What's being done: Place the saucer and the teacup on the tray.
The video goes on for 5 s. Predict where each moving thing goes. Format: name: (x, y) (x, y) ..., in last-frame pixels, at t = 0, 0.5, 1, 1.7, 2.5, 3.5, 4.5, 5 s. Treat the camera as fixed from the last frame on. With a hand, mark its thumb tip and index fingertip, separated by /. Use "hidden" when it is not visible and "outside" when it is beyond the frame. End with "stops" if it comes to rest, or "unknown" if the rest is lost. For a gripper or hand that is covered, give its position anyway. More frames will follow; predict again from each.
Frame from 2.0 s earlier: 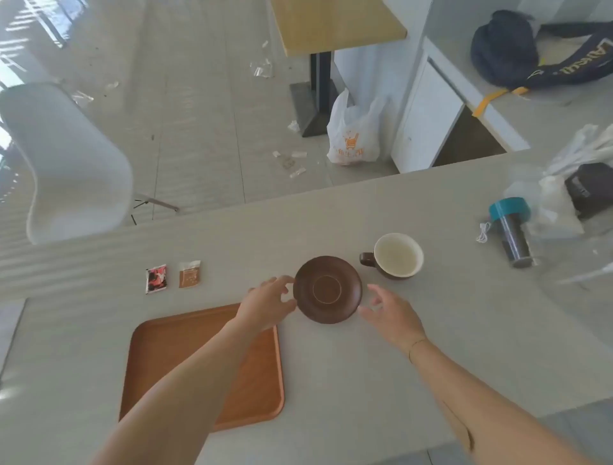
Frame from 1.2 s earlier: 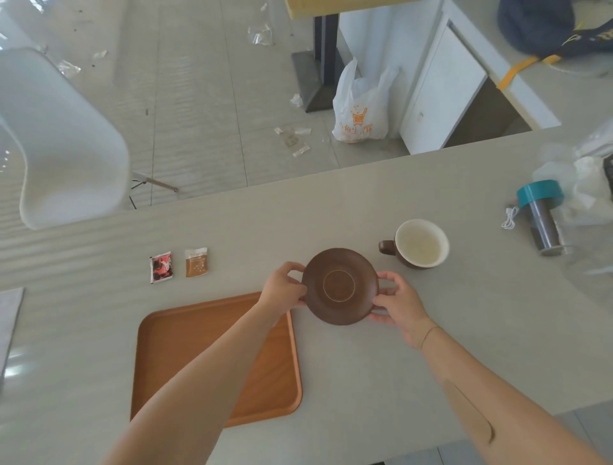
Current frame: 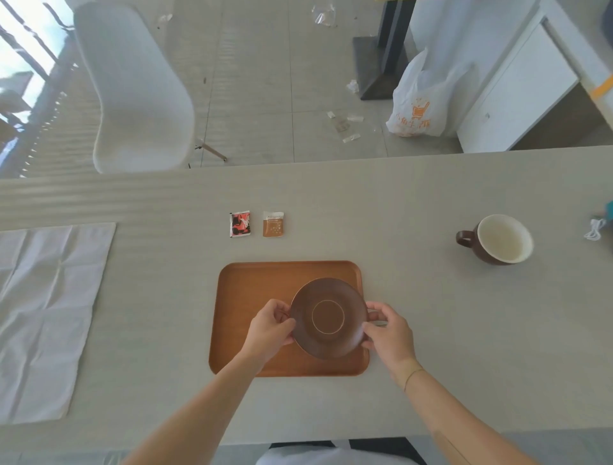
brown teacup with white interior: (503, 240) (503, 240) (503, 240) (503, 240) (502, 239) (443, 269) (328, 312) (331, 313)
left hand: (290, 322)/(291, 313) (293, 318)/(291, 311) (293, 314)/(288, 305) (407, 288)/(402, 276) (469, 235)/(465, 238) (398, 274)/(398, 283) (293, 323)/(288, 332) (296, 315)/(299, 326)
right hand: (366, 326)/(363, 307) (366, 325)/(362, 306) (368, 323)/(369, 307) (495, 325)/(494, 318) (529, 299)/(540, 275) (457, 323)/(472, 299) (402, 336)/(426, 311) (403, 335)/(427, 310)

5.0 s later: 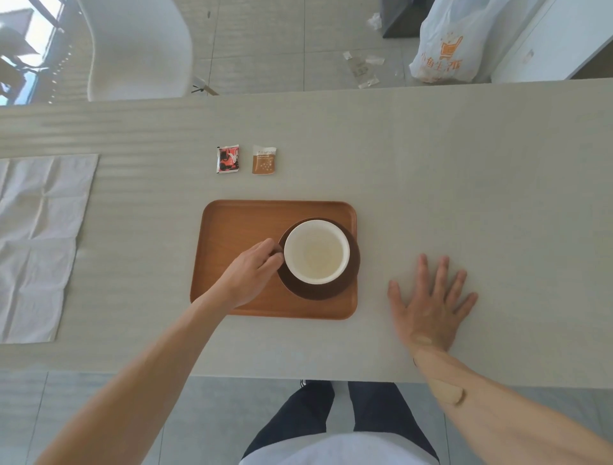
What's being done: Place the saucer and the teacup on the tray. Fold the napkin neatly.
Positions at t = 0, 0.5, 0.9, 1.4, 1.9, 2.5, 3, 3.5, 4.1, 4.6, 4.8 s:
white cloth napkin: (35, 244) (35, 244) (35, 244) (35, 244) (35, 244) (35, 244) (35, 244) (35, 244) (35, 244) (35, 244) (21, 273)
left hand: (279, 254)/(281, 265) (280, 252)/(282, 254) (279, 251)/(282, 254) (268, 265)/(268, 256) (205, 383)/(208, 381) outside outside outside outside outside outside
right hand: (396, 283)/(427, 259) (396, 285)/(426, 259) (397, 284)/(427, 259) (395, 283)/(426, 259) (362, 327)/(363, 318) outside outside outside outside (33, 404)/(26, 361) (39, 408)/(24, 375)

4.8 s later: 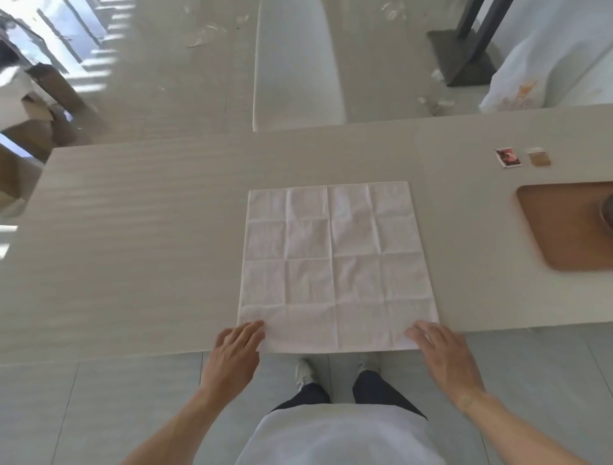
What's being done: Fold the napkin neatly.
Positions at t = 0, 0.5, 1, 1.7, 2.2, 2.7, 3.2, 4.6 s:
white cloth napkin: (333, 264) (333, 252) (333, 233) (331, 230) (332, 226) (333, 223) (333, 223) (329, 229)
left hand: (249, 355)/(261, 340) (249, 306)/(252, 306) (246, 222)/(250, 224) (250, 198)/(251, 202) (250, 195)/(245, 203) (330, 225)/(325, 210) (281, 240)/(268, 224) (259, 229)/(244, 224)
right hand: (439, 370)/(416, 340) (429, 303)/(429, 300) (423, 214)/(423, 209) (400, 186)/(400, 187) (403, 182)/(406, 183) (338, 233)/(341, 215) (391, 227)/(406, 213) (432, 241)/(439, 225)

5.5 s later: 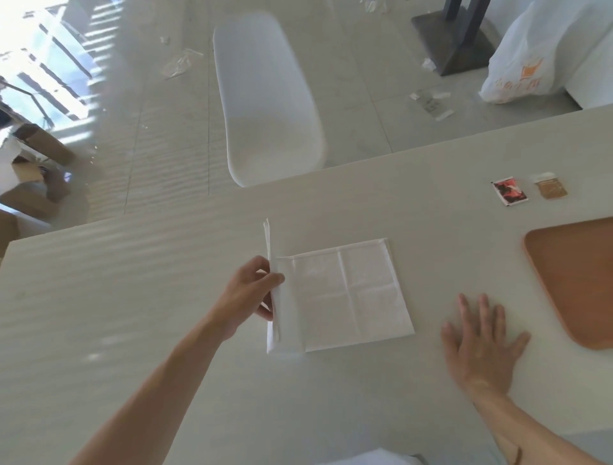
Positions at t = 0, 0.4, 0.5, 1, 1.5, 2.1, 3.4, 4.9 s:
white cloth napkin: (330, 297) (352, 290) (351, 290) (349, 294) (342, 295) (342, 295) (342, 295) (335, 323)
left hand: (285, 277)/(281, 280) (374, 278)/(369, 279) (383, 281)/(379, 282) (380, 298)/(383, 294) (333, 294)/(330, 272) (337, 293)/(328, 266) (318, 278)/(309, 254) (286, 313)/(288, 308)
right hand: (453, 327)/(467, 302) (451, 327)/(466, 303) (451, 327)/(466, 303) (451, 327)/(467, 300) (362, 287)/(355, 265) (356, 292)/(357, 264) (346, 275)/(351, 250) (381, 304)/(373, 301)

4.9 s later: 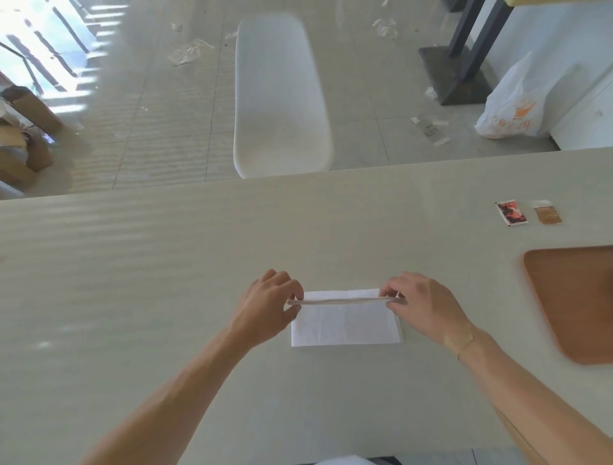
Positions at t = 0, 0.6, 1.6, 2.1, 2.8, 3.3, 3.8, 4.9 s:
white cloth napkin: (346, 315) (345, 318) (344, 320) (344, 320) (346, 322) (376, 314) (375, 317) (363, 317)
left hand: (298, 302)/(300, 297) (301, 348)/(301, 341) (331, 321)/(323, 290) (326, 319)/(312, 284) (298, 321)/(294, 312) (376, 295)/(369, 280) (384, 296)/(379, 281) (395, 316)/(385, 284)
right hand: (392, 301)/(384, 298) (386, 343)/(382, 336) (358, 320)/(360, 290) (369, 319)/(375, 285) (438, 339)/(446, 312) stops

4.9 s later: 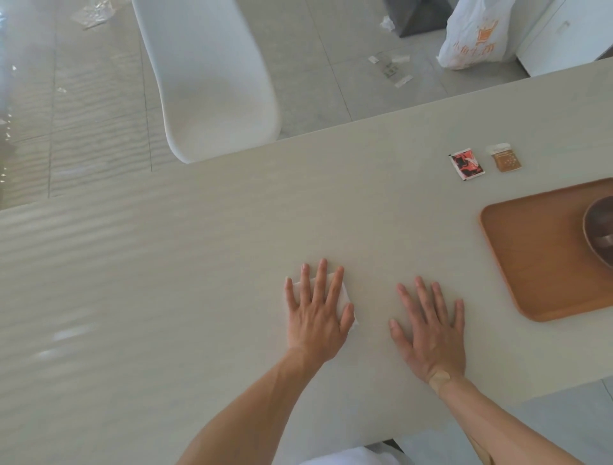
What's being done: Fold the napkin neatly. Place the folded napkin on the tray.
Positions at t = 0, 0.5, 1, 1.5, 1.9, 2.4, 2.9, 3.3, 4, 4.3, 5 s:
white cloth napkin: (323, 303) (323, 303) (323, 303) (323, 303) (323, 303) (329, 329) (335, 390) outside outside outside outside
left hand: (347, 305)/(334, 270) (309, 311)/(302, 278) (313, 311)/(303, 280) (313, 313)/(298, 282) (314, 312)/(288, 282) (311, 349)/(297, 334) (309, 404)/(311, 381) outside outside outside outside
right hand: (393, 324)/(402, 289) (313, 297)/(307, 269) (323, 303)/(318, 271) (322, 306)/(318, 271) (321, 306)/(320, 272) (337, 329)/(334, 304) (350, 414)/(355, 393) outside outside outside outside

